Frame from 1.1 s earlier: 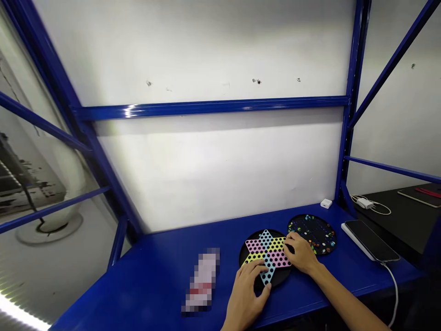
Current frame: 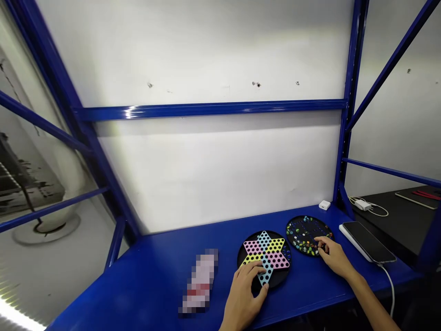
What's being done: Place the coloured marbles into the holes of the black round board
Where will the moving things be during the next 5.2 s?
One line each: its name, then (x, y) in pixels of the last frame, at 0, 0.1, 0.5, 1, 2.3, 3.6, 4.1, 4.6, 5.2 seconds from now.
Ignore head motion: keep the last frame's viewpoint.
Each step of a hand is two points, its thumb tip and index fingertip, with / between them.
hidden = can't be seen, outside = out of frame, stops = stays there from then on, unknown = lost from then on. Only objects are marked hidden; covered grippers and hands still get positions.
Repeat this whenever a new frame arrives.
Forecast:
left hand: (264, 283)/(266, 273) (264, 283)/(266, 273) (264, 284)/(266, 273) (264, 283)/(266, 273) (264, 279)/(266, 272) (260, 275)/(266, 274) stops
right hand: (321, 248)/(313, 241) (320, 248)/(313, 241) (320, 246)/(313, 240) (311, 245)/(309, 245) (309, 228)/(308, 236) (322, 209)/(324, 221) (327, 225)/(325, 226) (326, 230)/(327, 232) (327, 230)/(329, 233)

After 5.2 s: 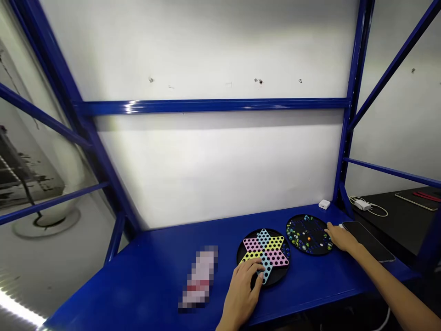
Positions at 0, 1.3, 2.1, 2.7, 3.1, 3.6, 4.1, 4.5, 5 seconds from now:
right hand: (326, 229)/(328, 232) (324, 231)/(327, 235) (324, 230)/(327, 233) (265, 268)/(269, 263) (271, 273)/(270, 271) (266, 283)/(261, 274) (318, 241)/(314, 234) (323, 243)/(321, 244) (313, 232)/(310, 236)

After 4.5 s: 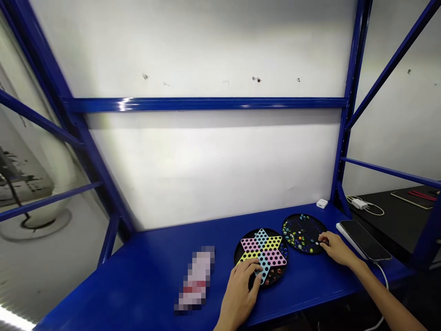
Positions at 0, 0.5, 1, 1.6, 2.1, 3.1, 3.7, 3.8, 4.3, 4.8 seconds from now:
right hand: (321, 242)/(319, 243) (311, 231)/(308, 235) (310, 242)/(307, 243) (305, 214)/(305, 216) (302, 219)/(301, 213) (286, 218)/(287, 219) (267, 231)/(265, 231) (265, 232)/(263, 232) (287, 229)/(283, 228) (296, 213)/(294, 215)

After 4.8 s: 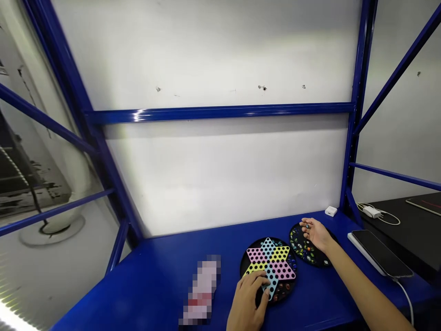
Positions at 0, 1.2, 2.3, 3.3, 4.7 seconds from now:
bunch of dark glass marbles: (307, 227) (330, 240) hidden hidden (315, 242)
left hand: (267, 289)/(270, 286) (268, 287)/(270, 284) (267, 290)/(270, 286) (267, 288)/(270, 285) (264, 284)/(264, 277)
right hand: (304, 221)/(303, 223) (322, 228)/(325, 238) (310, 236)/(305, 237) (315, 260)/(312, 261) (310, 230)/(308, 236)

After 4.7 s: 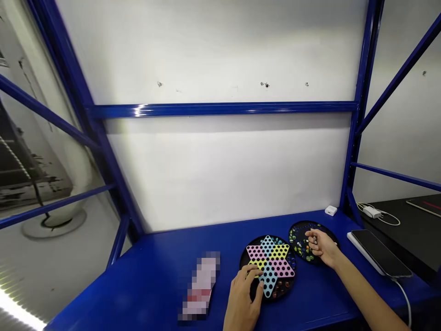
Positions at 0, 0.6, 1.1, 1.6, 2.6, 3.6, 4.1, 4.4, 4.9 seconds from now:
right hand: (309, 229)/(306, 234) (300, 243)/(299, 244) (298, 240)/(298, 244) (304, 244)/(302, 244) unknown

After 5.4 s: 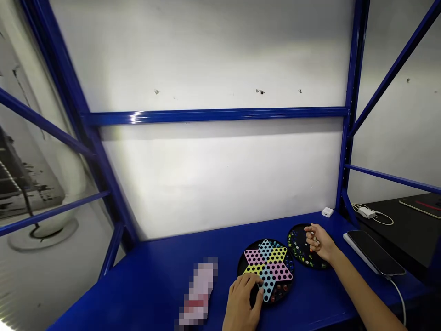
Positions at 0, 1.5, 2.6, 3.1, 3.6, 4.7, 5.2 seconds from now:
right hand: (309, 223)/(307, 232) (293, 227)/(294, 232) (297, 248)/(297, 252) (302, 242)/(299, 248) unknown

